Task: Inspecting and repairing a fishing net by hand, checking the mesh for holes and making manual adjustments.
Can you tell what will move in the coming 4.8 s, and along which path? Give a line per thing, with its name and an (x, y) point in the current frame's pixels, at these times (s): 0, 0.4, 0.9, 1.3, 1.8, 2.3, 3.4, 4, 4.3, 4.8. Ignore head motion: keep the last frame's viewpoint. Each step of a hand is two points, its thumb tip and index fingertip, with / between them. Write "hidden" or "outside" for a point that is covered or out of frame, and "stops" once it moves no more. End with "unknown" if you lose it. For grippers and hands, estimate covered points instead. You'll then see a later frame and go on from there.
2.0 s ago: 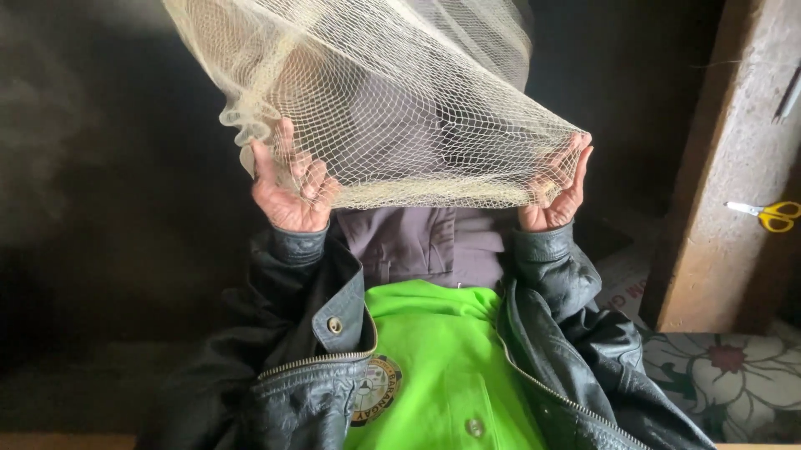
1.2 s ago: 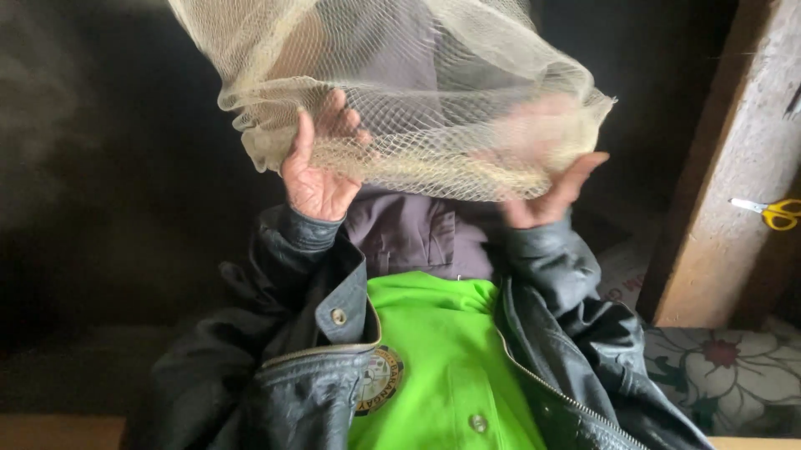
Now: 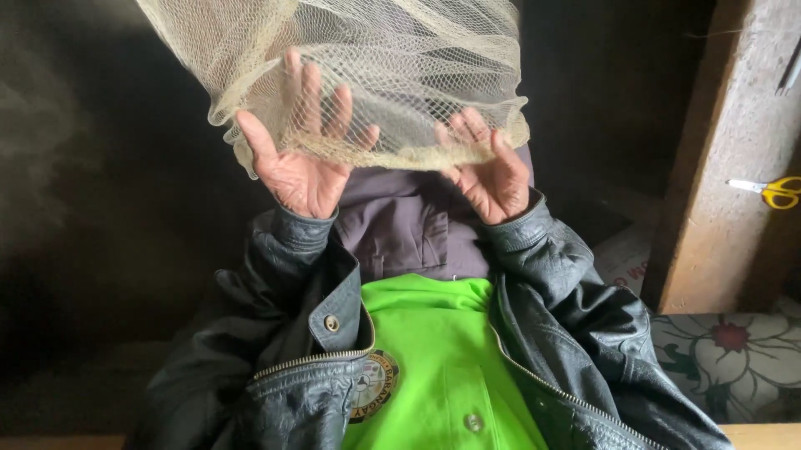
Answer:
left hand: (237, 115)/(290, 54) (260, 87)/(321, 30) (303, 129)/(332, 120) (243, 143)/(292, 73) (230, 126)/(282, 65) (299, 122)/(337, 74) (332, 188)/(376, 187) (436, 150)/(454, 138) (439, 103)/(437, 109) (437, 82)/(440, 76)
right hand: (499, 133)/(468, 110) (482, 131)/(464, 128) (575, 117)/(569, 101) (538, 120)/(512, 103) (475, 135)/(459, 123) (493, 124)/(480, 110) (483, 144)/(472, 124) (493, 144)/(482, 134) (486, 150)/(475, 133) (505, 148)/(503, 136)

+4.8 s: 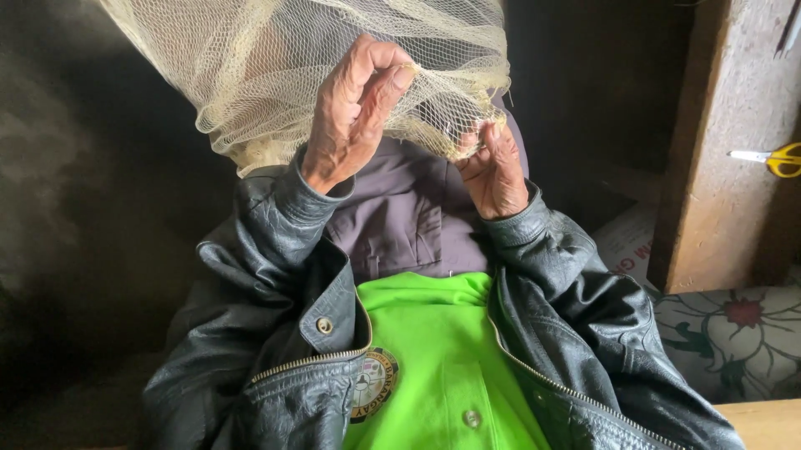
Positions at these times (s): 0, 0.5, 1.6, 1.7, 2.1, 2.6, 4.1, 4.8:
cream mesh fishing net: (313, 70) (311, 66) (342, 68) (343, 68) (342, 68) (338, 70) (324, 73) (324, 75)
left hand: (403, 74)/(407, 68) (410, 67)/(414, 64) (421, 10)/(421, 5) (410, 8)/(412, 6) (402, 9)/outside (396, 3)/(393, 1) (388, 88)/(392, 83) (463, 112)/(456, 118)
right hand: (491, 135)/(488, 122) (472, 139)/(457, 107) (470, 157)/(469, 116) (471, 158)/(473, 111) (469, 156)/(471, 115) (484, 148)/(472, 109) (560, 129)/(495, 90) (483, 133)/(470, 126)

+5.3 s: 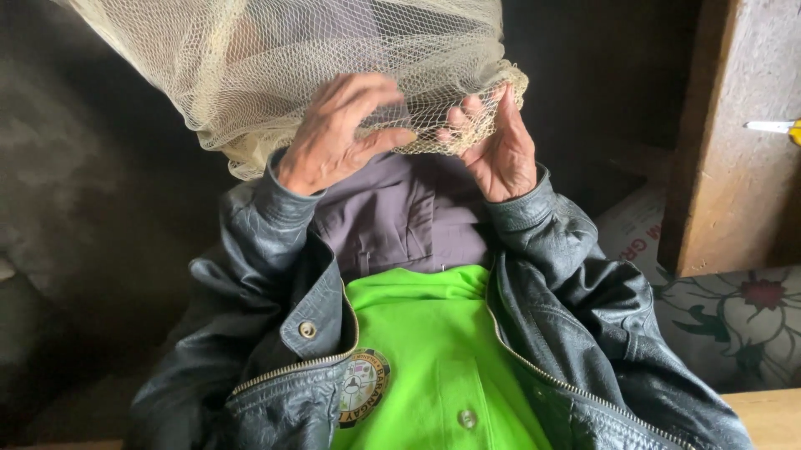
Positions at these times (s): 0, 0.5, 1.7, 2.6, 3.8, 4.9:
cream mesh fishing net: (307, 67) (295, 67) (304, 66) (290, 59) (303, 57) (302, 62)
left hand: (406, 135)/(397, 108) (401, 114)/(402, 113) (409, 115)/(409, 91) (464, 129)/(466, 132) (396, 83)/(386, 97) (447, 109)/(449, 111)
right hand: (511, 98)/(494, 95) (502, 89)/(459, 69) (514, 92)/(479, 68) (527, 96)/(465, 75) (546, 92)/(502, 70) (478, 131)/(473, 117)

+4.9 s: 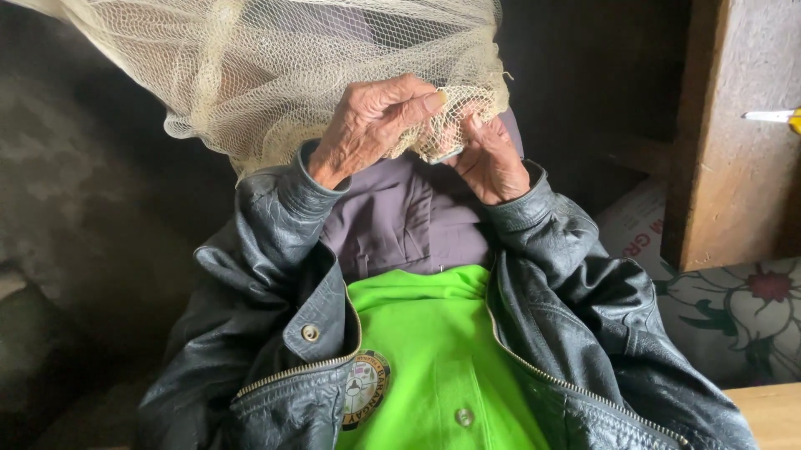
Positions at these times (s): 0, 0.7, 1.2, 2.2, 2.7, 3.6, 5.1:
left hand: (438, 107)/(440, 109) (423, 124)/(429, 98) (399, 79)/(396, 86) (447, 63)/(429, 73) (446, 62)/(447, 55) (393, 101)/(386, 108) (412, 133)/(413, 120)
right hand: (473, 127)/(468, 114) (510, 103)/(493, 79) (507, 97)/(475, 79) (448, 150)/(437, 97) (460, 140)/(448, 115) (458, 129)/(438, 111) (512, 109)/(479, 77)

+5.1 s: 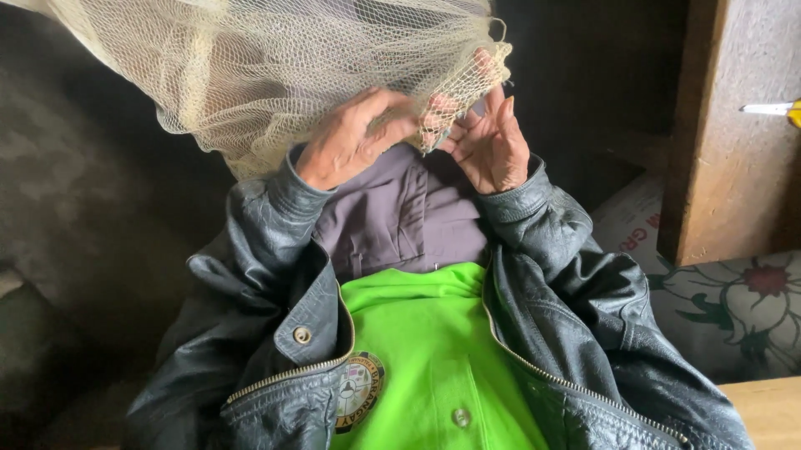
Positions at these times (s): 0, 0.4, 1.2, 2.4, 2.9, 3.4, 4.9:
cream mesh fishing net: (294, 67) (290, 65) (298, 72) (301, 81) (302, 84) (296, 84) (284, 78)
left hand: (407, 127)/(409, 113) (353, 107)/(365, 99) (392, 20)/outside (300, 94)/(299, 97) (353, 48)/(355, 45) (351, 53)/(352, 51) (434, 105)/(429, 113)
right hand: (509, 102)/(475, 69) (515, 96)/(480, 72) (506, 89)/(454, 73) (515, 81)/(451, 53) (499, 102)/(471, 76) (478, 97)/(466, 77) (457, 111)/(430, 94)

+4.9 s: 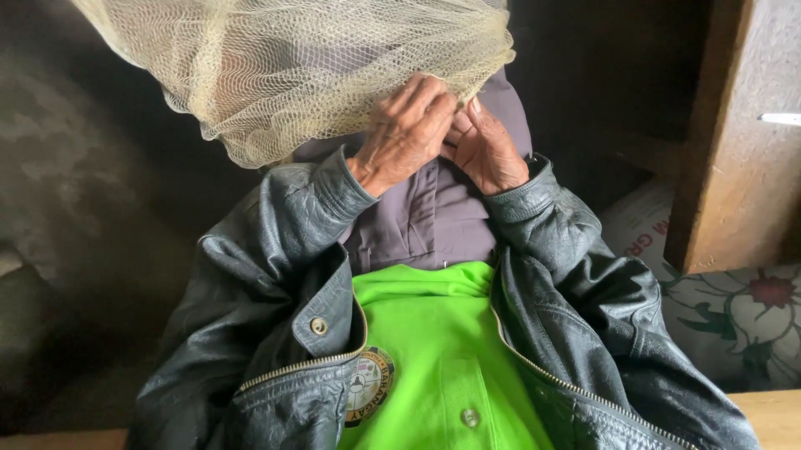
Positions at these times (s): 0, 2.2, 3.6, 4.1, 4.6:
cream mesh fishing net: (300, 65) (328, 73) (307, 72) (311, 65) (323, 71)
right hand: (474, 107)/(446, 88) (503, 87)/(473, 59) (465, 104)/(458, 101) (466, 109)/(460, 76) (464, 114)/(459, 107)

